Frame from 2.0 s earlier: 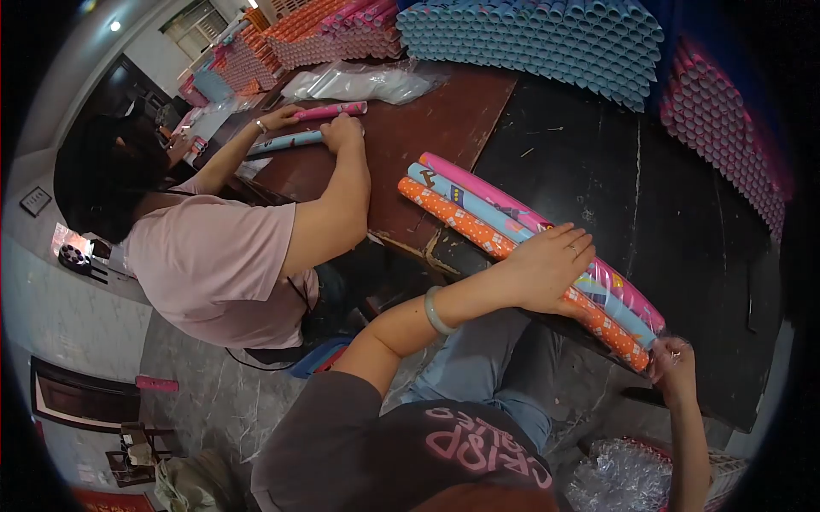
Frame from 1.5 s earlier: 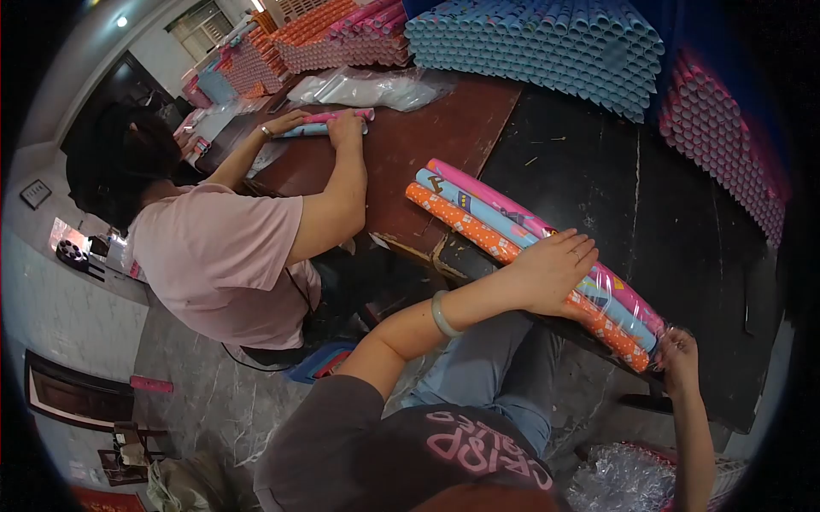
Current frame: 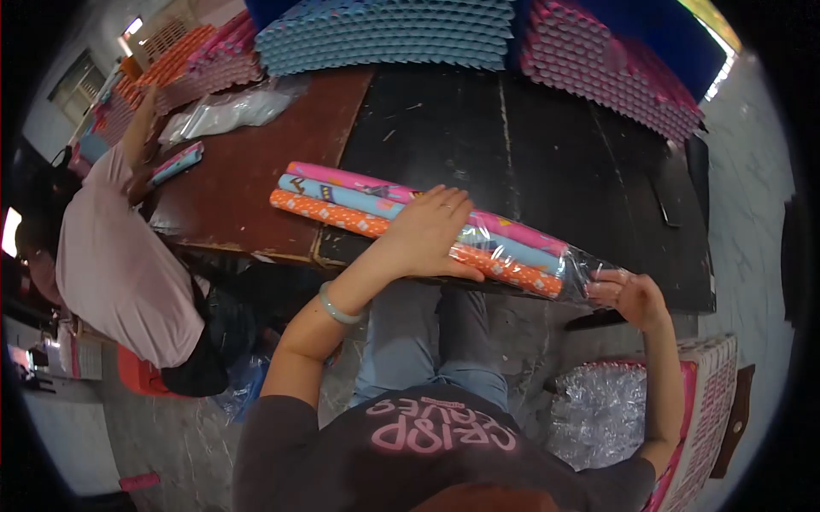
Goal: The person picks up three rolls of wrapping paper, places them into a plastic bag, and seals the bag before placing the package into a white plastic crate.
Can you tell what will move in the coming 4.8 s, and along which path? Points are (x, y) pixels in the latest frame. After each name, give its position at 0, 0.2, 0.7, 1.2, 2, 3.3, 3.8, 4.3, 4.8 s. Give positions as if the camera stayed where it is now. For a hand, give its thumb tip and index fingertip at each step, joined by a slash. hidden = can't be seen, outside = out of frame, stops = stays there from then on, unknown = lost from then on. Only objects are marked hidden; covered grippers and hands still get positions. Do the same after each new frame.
bagged bundle of three wrapping paper rolls: (420, 228) (428, 227) (441, 234) (446, 254) (572, 419) (627, 438) (664, 423) (663, 421) hidden
left hand: (478, 275)/(468, 201) (477, 281)/(471, 206) (474, 293)/(476, 215) (466, 314)/(486, 238) (577, 425)/(583, 419) (638, 439)/(654, 420) (663, 429)/(673, 421) (656, 427)/(669, 417) (453, 397)/(473, 383)
right hand: (627, 277)/(599, 277) (619, 307)/(617, 308) (569, 307)/(574, 294) (547, 350)/(533, 362) outside (562, 445)/(561, 430) (653, 418)/(650, 417) (601, 429)/(591, 428) (515, 408)/(511, 397)

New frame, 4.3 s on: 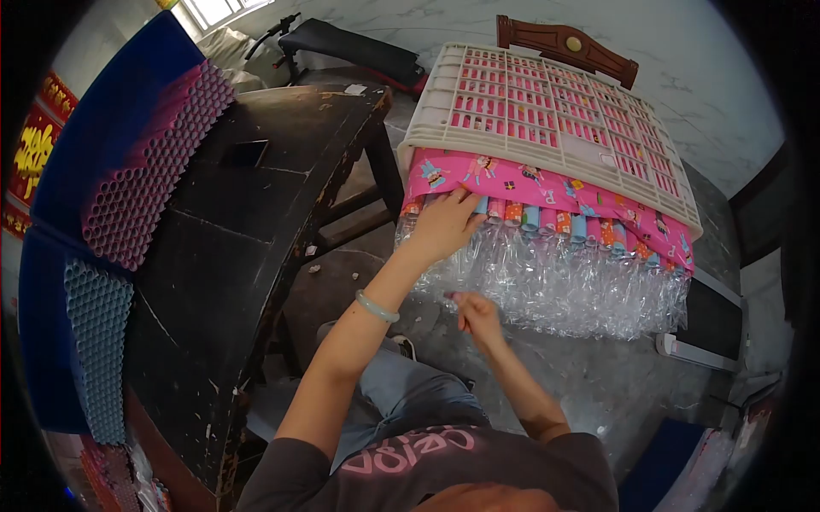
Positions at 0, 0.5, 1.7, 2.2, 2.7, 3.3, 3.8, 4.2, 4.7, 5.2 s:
bundle of three wrapping paper rolls: outside outside (159, 495) (163, 500) (167, 496) (172, 493) (171, 509) stops
left hand: (480, 221)/(477, 196) (365, 435)/(361, 412) (193, 474)/(175, 471) (199, 458)/(171, 448) (186, 468)/(169, 458) (185, 482)/(173, 476) (186, 481)/(173, 475) stops
right hand: (454, 300)/(448, 311) (386, 393)/(380, 388) (183, 455)/(160, 439) (199, 441)/(172, 422) (195, 442)/(170, 423) unknown

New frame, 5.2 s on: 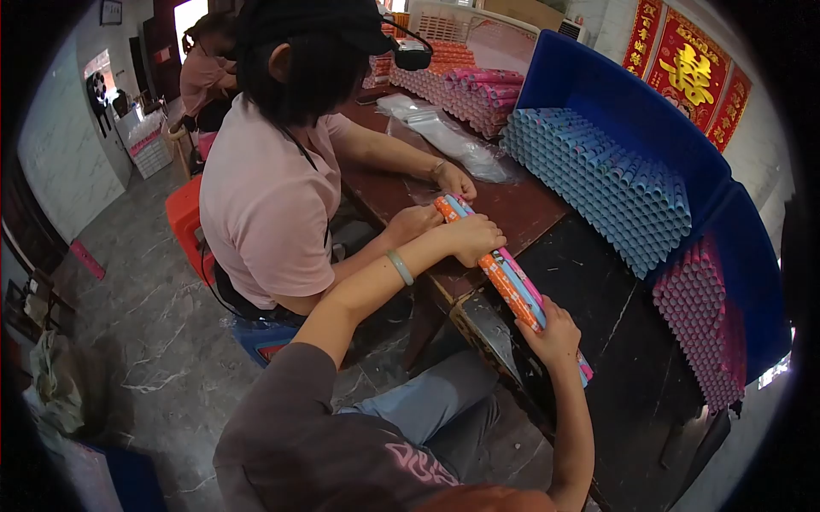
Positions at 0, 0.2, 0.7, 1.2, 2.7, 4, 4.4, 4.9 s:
bundle of three wrapping paper rolls: (514, 284) (516, 280) (517, 285) (517, 282) (560, 365) (527, 326) (530, 333) (537, 343)
clear plastic sleeve bag: (410, 138) (410, 138) (410, 138) (410, 138) (578, 303) (579, 356) (603, 372) (642, 408)
left hand: (480, 259)/(494, 247) (482, 255)/(496, 243) (488, 258)/(500, 248) (487, 256)/(499, 246) (507, 339)/(544, 312) (559, 427)/(586, 403) (564, 434)/(591, 412) (561, 441)/(607, 401)
right hand: (522, 324)/(547, 297) (524, 322)/(549, 294) (529, 327)/(554, 300) (528, 328)/(554, 301) (569, 417)/(594, 388) (610, 430)/(609, 405) (595, 429)/(611, 414) (620, 484)/(627, 478)

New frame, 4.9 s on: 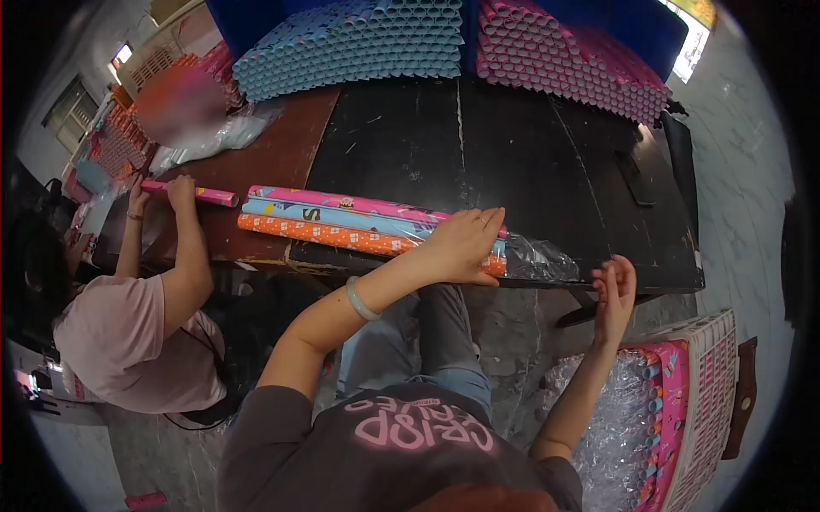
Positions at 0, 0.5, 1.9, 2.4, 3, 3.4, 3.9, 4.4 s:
clear plastic sleeve bag: (416, 237) (390, 229) (351, 228) (356, 231) (352, 231) (357, 225) (359, 228) (395, 236)
left hand: (493, 282)/(500, 208) (457, 257)/(450, 192) unknown
right hand: (606, 268)/(609, 256) (531, 261)/(519, 258) (507, 255)/(513, 267) (520, 242)/(520, 251) (518, 246)/(522, 252) (508, 270)/(513, 275) (520, 259)/(516, 277) (570, 290)/(573, 295)

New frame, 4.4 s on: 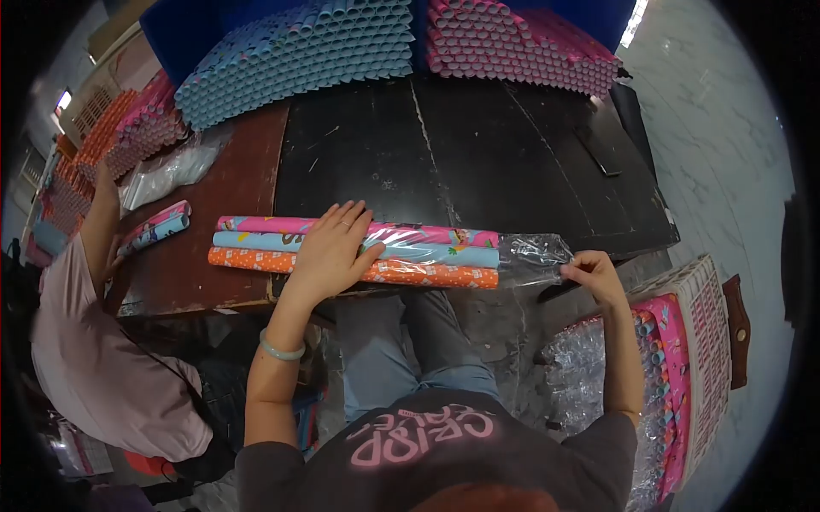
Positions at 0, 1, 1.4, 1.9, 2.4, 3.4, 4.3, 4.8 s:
bundle of three wrapping paper rolls: (352, 251) (381, 274) (406, 309) (577, 404) (607, 454) (631, 454) (627, 445) (611, 388)
clear plastic sleeve bag: (395, 255) (408, 288) (426, 328) (571, 426) (596, 473) (616, 473) (614, 464) (594, 400)
left hand: (379, 246)/(365, 212) (380, 273)/(389, 235) (381, 350)/(403, 338) (593, 406)/(593, 407) (626, 428)/(621, 428) (652, 424)/(649, 429) (647, 409)/(643, 412) (631, 362)/(627, 364)
right hand: (562, 271)/(566, 275) (484, 344)/(476, 359) (500, 409)/(484, 415) outside outside outside outside (518, 444)/(511, 426)

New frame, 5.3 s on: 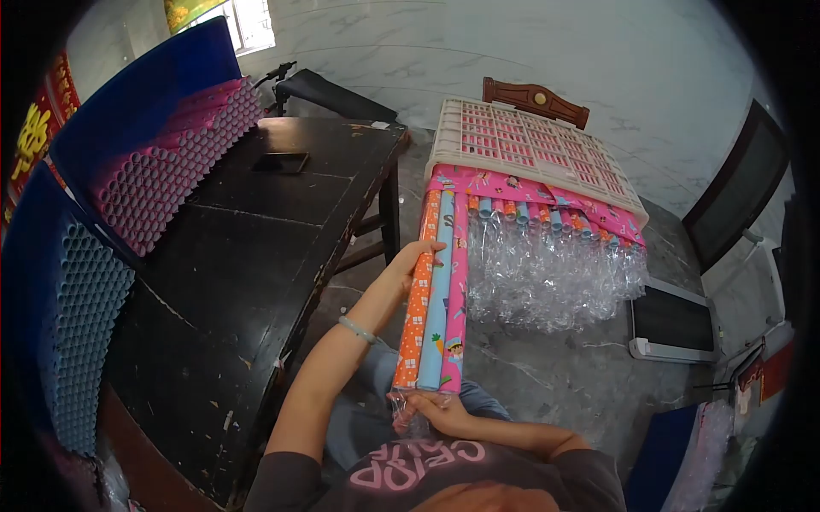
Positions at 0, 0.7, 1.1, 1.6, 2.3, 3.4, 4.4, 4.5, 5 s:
bundle of three wrapping paper rolls: (437, 288) (437, 292) (437, 290) (444, 239) (446, 207) (448, 211) (444, 205) stops
clear plastic sleeve bag: (434, 310) (434, 309) (434, 307) (440, 257) hidden hidden hidden hidden hidden
left hand: (442, 245)/(442, 251) (429, 201)/(417, 177) (432, 193)/(429, 194) (437, 196)/(431, 197) (460, 226)/(456, 205) (449, 198)/(449, 195) (445, 198)/(447, 194) (441, 198)/(444, 195) (458, 225)/(460, 205)
right hand: (411, 399)/(388, 389) (410, 408)/(386, 399) (411, 410)/(388, 404) (427, 288)/(410, 295) (439, 218)/(424, 214) (428, 220)/(417, 226) (434, 209)/(422, 216) (435, 208)/(421, 214) (429, 228)/(426, 226)

